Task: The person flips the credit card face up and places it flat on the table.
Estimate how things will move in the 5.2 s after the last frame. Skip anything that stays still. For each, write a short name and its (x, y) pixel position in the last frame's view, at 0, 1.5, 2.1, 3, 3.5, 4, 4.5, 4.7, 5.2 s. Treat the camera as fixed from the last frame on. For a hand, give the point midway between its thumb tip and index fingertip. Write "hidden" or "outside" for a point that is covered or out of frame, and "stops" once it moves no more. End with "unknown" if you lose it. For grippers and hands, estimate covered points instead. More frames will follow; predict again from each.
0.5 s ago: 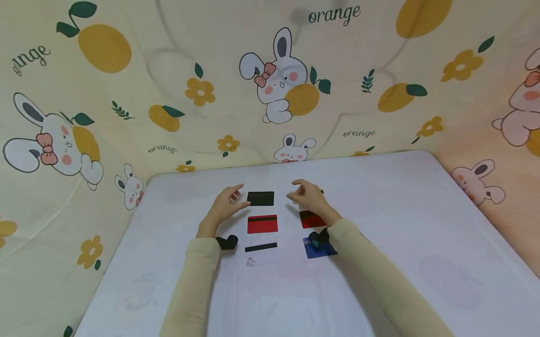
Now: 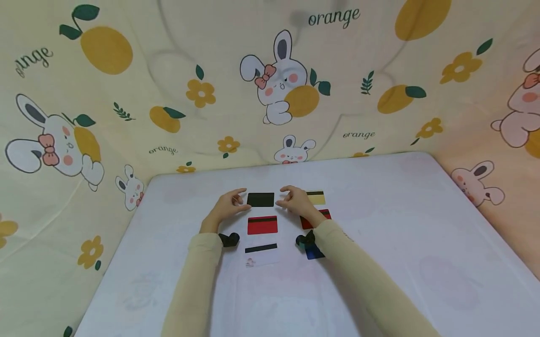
left hand: (253, 199) (256, 199) (256, 201) (257, 200) (257, 201) (259, 202) (259, 200) (261, 198) (268, 196)

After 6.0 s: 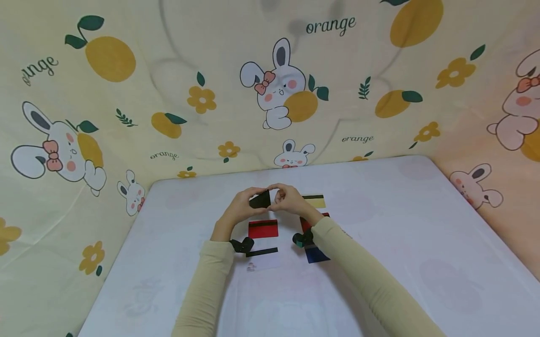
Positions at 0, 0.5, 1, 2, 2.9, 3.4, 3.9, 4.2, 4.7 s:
left hand: (271, 200) (269, 197) (267, 194) (264, 192) (264, 190) (262, 191) (259, 192) (257, 193) (254, 195)

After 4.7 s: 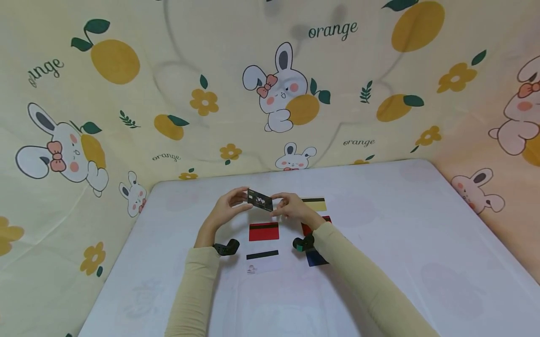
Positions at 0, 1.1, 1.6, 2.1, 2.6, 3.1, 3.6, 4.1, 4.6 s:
left hand: (255, 197) (253, 201) (254, 201) (255, 204) (256, 206) stops

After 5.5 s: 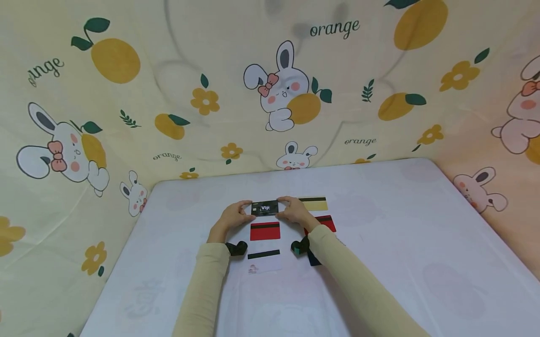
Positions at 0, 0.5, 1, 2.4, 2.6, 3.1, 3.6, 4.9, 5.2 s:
left hand: (258, 209) (258, 209) (258, 209) (262, 226) (261, 228) (260, 231) stops
right hand: (281, 208) (281, 208) (278, 210) (278, 225) (278, 227) (281, 229) stops

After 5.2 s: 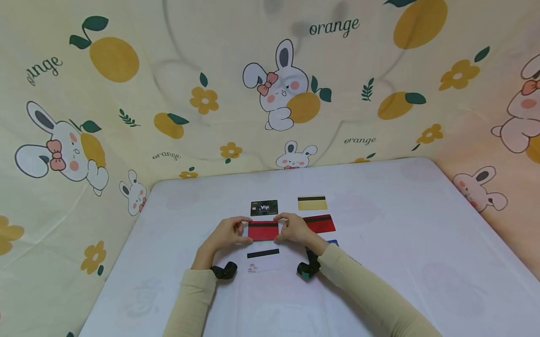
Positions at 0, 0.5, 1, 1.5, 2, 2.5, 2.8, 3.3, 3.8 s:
left hand: (258, 231) (258, 230) (258, 230) (258, 231) (259, 233) (262, 233) (261, 233) (264, 230) (272, 229)

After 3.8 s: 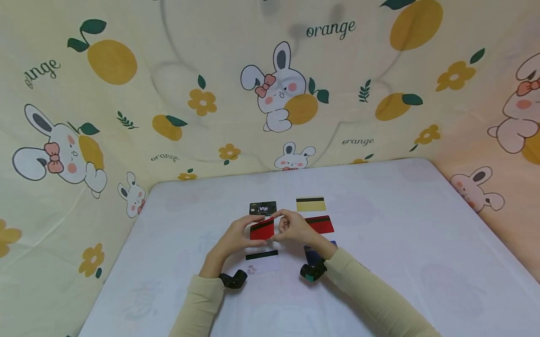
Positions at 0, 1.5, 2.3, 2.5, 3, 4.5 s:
left hand: (271, 230) (269, 226) (267, 220) (267, 219) (266, 217) (261, 214)

